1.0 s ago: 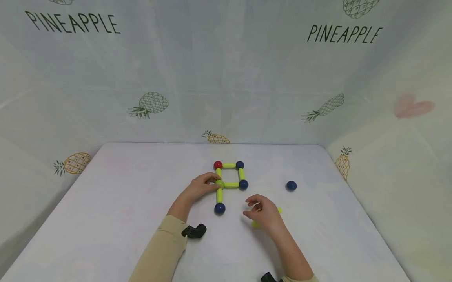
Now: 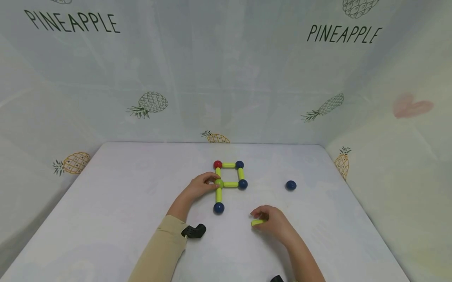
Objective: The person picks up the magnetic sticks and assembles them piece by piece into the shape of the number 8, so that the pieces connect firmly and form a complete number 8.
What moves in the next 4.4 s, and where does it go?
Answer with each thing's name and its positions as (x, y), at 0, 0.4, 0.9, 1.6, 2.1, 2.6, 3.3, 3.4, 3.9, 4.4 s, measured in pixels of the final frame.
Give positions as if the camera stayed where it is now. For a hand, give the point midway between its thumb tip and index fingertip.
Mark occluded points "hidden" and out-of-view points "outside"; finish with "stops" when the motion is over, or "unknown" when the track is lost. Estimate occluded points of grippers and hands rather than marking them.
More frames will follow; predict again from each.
lime green magnetic stick: (259, 222) (259, 223) (259, 222) (249, 214) (241, 210) (237, 209) (233, 209) stops
right hand: (254, 225) (257, 228) (255, 227) (246, 218) (237, 214) (233, 213) (229, 212) stops

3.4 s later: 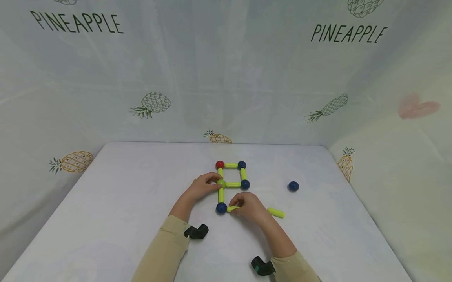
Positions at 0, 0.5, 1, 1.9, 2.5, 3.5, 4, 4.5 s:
right hand: (231, 213) (231, 213) (231, 212) (255, 195) (277, 189) (289, 191) stops

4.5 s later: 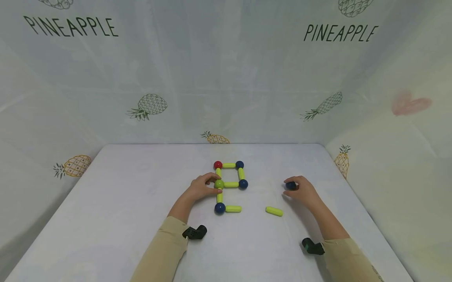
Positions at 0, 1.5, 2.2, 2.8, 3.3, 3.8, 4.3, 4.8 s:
blue magnetic ball: (291, 186) (268, 193) (258, 199) (252, 203) (250, 206) (247, 207) stops
right hand: (288, 191) (263, 199) (253, 206) (247, 210) (245, 213) (242, 213) stops

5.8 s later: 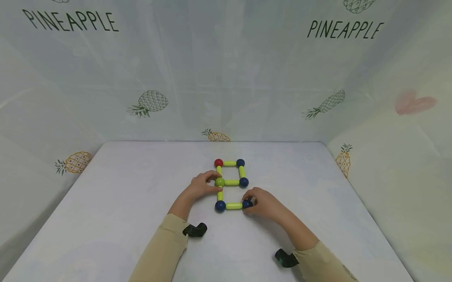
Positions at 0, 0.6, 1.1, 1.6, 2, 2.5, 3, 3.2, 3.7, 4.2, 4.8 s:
lime green magnetic stick: hidden hidden (273, 208) (273, 208) (270, 204) (263, 198) (255, 192) (252, 189) (249, 190) (246, 190) (245, 192)
right hand: (245, 210) (262, 207) (271, 212) (273, 213) (271, 208) (261, 200) (253, 193) (251, 190) (248, 187) stops

